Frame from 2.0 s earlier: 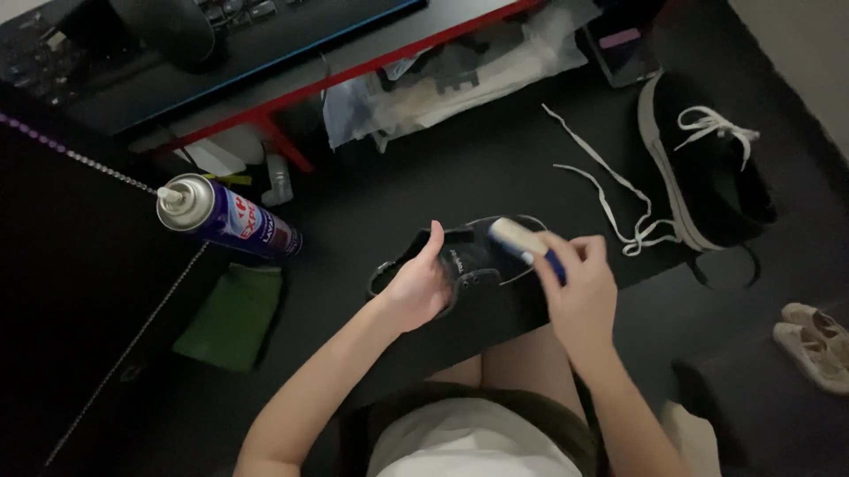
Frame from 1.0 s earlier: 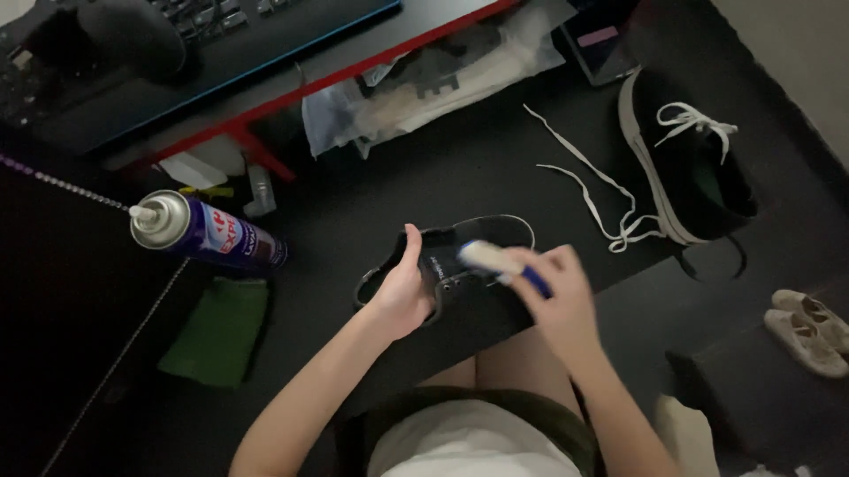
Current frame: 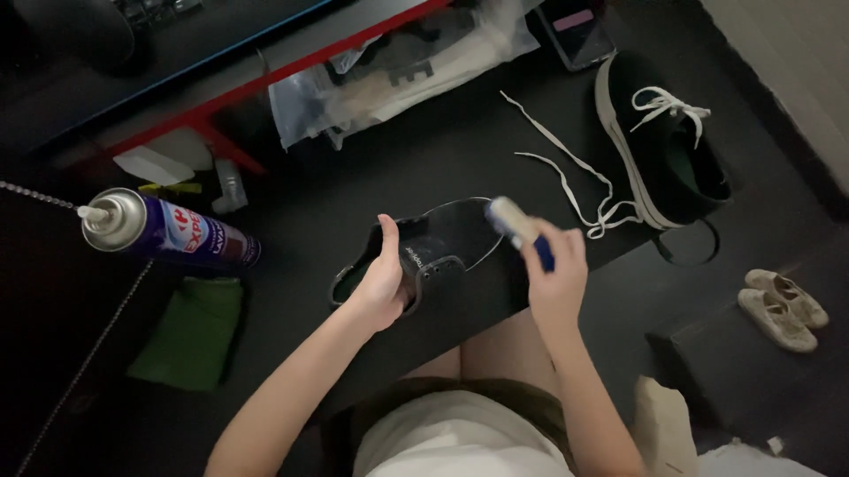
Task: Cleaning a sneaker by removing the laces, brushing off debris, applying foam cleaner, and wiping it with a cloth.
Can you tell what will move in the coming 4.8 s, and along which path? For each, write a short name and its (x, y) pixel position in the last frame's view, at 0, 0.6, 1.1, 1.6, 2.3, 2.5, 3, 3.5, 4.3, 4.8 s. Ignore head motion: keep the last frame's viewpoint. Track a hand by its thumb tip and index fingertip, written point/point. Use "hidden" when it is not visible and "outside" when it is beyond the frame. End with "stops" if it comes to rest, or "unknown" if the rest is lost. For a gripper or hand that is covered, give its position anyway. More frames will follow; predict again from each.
black sneaker without laces: (424, 253) (426, 254) (425, 262) (426, 265) (429, 269) (426, 271) (430, 262) (421, 249) (412, 247) (413, 245)
blue and white shoe brush: (520, 231) (488, 230) (556, 205) (486, 214) (505, 233) (479, 234) (593, 251) (544, 256) (542, 254) (460, 285)
left hand: (384, 209)/(443, 252) (398, 202)/(437, 253) (462, 253)/(424, 254) (451, 255)/(435, 256) (450, 266)/(438, 258) (453, 265)/(441, 257) (440, 263)/(443, 261) (421, 232)/(410, 215) (398, 251)/(396, 192) (391, 259)/(374, 212)
right hand: (525, 241)/(533, 225) (490, 247)/(499, 229) (561, 215)/(566, 199) (488, 228)/(493, 207) (509, 245)/(511, 227) (480, 247)/(480, 226) (598, 262)/(598, 236) (556, 266)/(544, 243) (548, 261)/(545, 234) (464, 293)/(458, 270)

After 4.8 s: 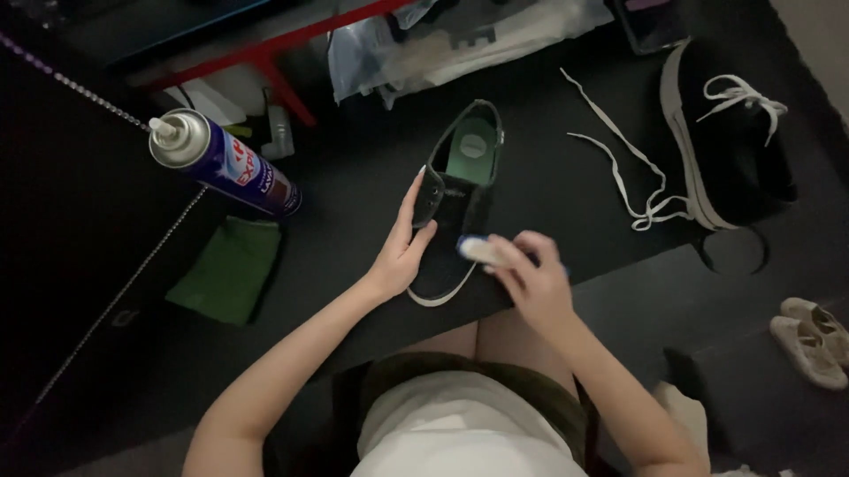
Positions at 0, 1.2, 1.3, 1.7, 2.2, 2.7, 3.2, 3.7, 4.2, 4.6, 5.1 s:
black sneaker without laces: (455, 208) (458, 207) (459, 208) (459, 219) (467, 220) (465, 218) (468, 217) (467, 216) stops
blue and white shoe brush: (495, 256) (530, 243) (456, 291) (573, 218) (468, 248) (542, 205) (482, 231) (600, 182) (458, 241) (498, 215) (493, 210)
left hand: (431, 219)/(421, 171) (434, 219)/(430, 172) (438, 221)/(435, 173) (441, 230)/(432, 174) (453, 280)/(435, 192) (452, 279)/(436, 192) (453, 276)/(435, 188) (449, 278)/(435, 185) (451, 260)/(429, 172) (447, 256)/(425, 172) (446, 263)/(431, 176)
right hand: (497, 265)/(495, 241) (536, 256)/(543, 239) (463, 301)/(464, 285) (570, 223)/(586, 199) (476, 263)/(478, 248) (545, 218)/(553, 191) (497, 243)/(498, 228) (604, 199)/(610, 178) (471, 259)/(471, 237) (502, 234)/(505, 216) (499, 233)/(503, 212)

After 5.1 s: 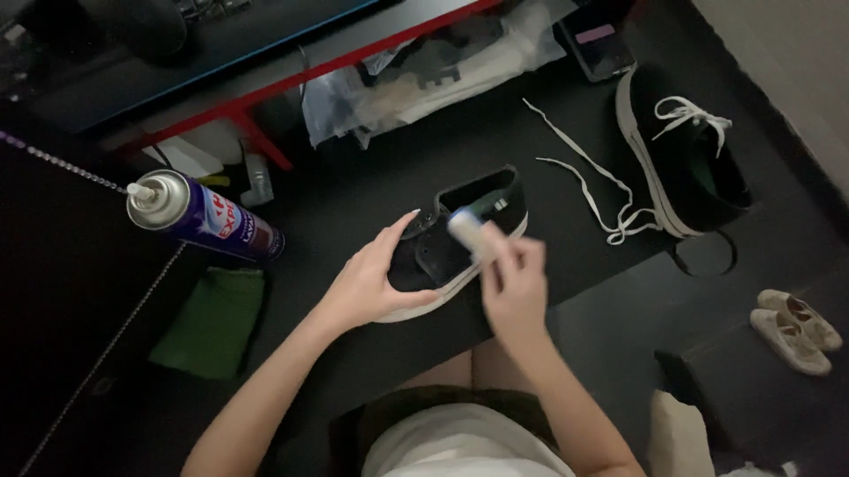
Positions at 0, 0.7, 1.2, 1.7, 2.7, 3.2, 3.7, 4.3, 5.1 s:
black sneaker without laces: (451, 244) (457, 241) (459, 264) (470, 252) (469, 237) (479, 245) (477, 242) (466, 238) (455, 232)
blue and white shoe brush: (478, 240) (527, 254) (557, 265) (562, 255) (521, 250) (548, 238) (547, 225) (528, 219) (470, 245)
left hand: (438, 298)/(415, 213) (453, 305)/(411, 230) (438, 297)/(428, 240) (436, 289)/(411, 249) (475, 259)/(463, 251) (468, 326)/(442, 241) (465, 308)/(426, 246) (460, 295)/(416, 240) (438, 285)/(407, 237)
right hand: (486, 261)/(488, 242) (527, 267)/(537, 249) (561, 275)/(570, 252) (560, 273)/(575, 244) (521, 270)/(533, 241) (550, 258)/(556, 230) (545, 243)/(555, 218) (528, 236)/(536, 213) (475, 263)/(481, 247)

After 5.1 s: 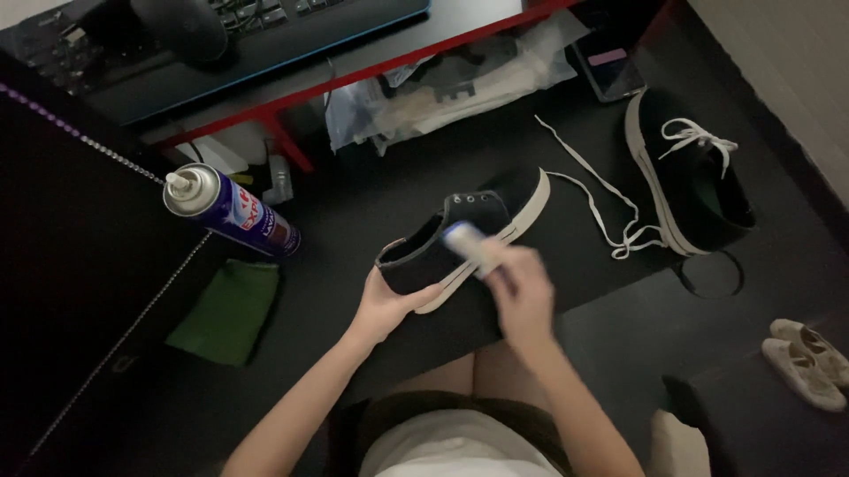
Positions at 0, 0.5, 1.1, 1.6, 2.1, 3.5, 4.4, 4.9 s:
black sneaker without laces: (463, 238) (461, 235) (469, 240) (469, 232) (455, 213) (461, 226) (449, 241) (460, 261)
blue and white shoe brush: (476, 252) (535, 213) (506, 226) (460, 256) (476, 227) (428, 265) (541, 216) (572, 236)
left hand: (443, 288)/(416, 241) (434, 280)/(412, 240) (442, 287)/(416, 228) (437, 272)/(410, 215) (436, 270)/(391, 196) (437, 279)/(390, 213) (423, 300)/(386, 234) (425, 314)/(405, 242)
right hand: (480, 269)/(487, 254) (538, 231)/(545, 211) (505, 249)/(516, 223) (468, 276)/(468, 250) (490, 242)/(485, 217) (439, 278)/(441, 263) (552, 231)/(561, 224) (572, 257)/(582, 237)

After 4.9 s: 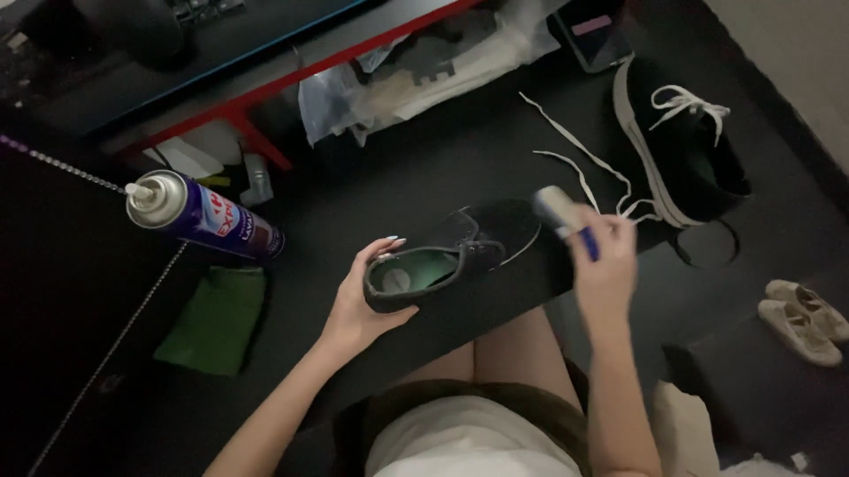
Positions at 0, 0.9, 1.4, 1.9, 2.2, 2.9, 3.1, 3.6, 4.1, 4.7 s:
black sneaker without laces: (451, 253) (438, 251) (440, 255) (436, 255) (435, 258) stops
blue and white shoe brush: (565, 219) (534, 268) (495, 286) (475, 253) (469, 272) (482, 283) (473, 251) (480, 271) (487, 287) (469, 262)
left hand: (419, 310)/(393, 237) (421, 240)/(404, 232) (435, 241)/(433, 234) (434, 231)/(444, 241) (435, 227)/(446, 233) (451, 248)/(456, 242) (447, 232)/(451, 245) (447, 224)/(448, 234) (450, 240)/(450, 232) (452, 195)/(454, 221)
right hand: (566, 240)/(575, 219) (537, 283)/(536, 259) (503, 296)/(492, 270) (482, 264)/(477, 239) (483, 277)/(471, 261) (503, 284)/(477, 268) (489, 263)/(475, 241) (495, 281)/(481, 258) (488, 302)/(480, 275) (474, 281)/(466, 249)

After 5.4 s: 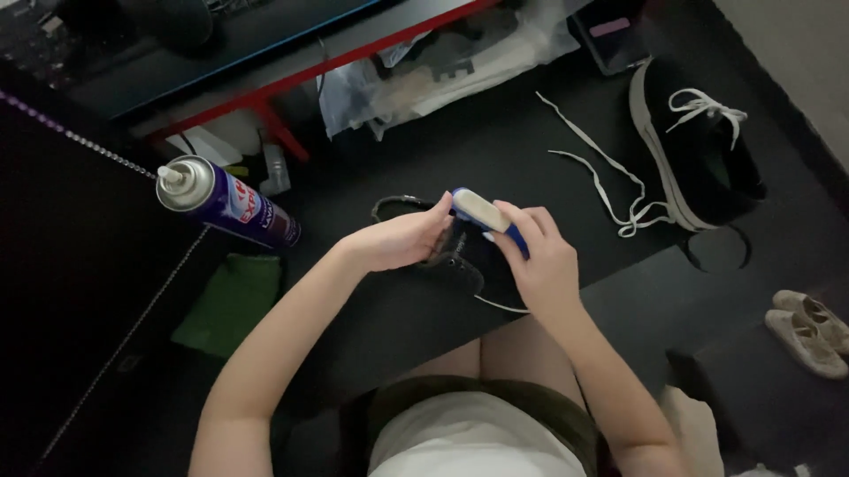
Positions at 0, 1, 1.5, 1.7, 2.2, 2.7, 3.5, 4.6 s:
blue and white shoe brush: (490, 217) (495, 208) (478, 236) (476, 243) (575, 266) (510, 257) (514, 243) (507, 291)
left hand: (452, 191)/(473, 228) (428, 166)/(483, 228) (430, 165)/(478, 228) (447, 173)/(463, 223) (463, 236)/(452, 223) (460, 228)/(444, 233) (457, 226)/(445, 235) (462, 220)/(449, 225)
right hand: (494, 235)/(495, 204) (500, 226)/(495, 202) (486, 251)/(476, 226) (480, 261)/(471, 232) (578, 282)/(570, 257) (511, 273)/(511, 242) (522, 256)/(514, 228) (525, 293)/(502, 285)

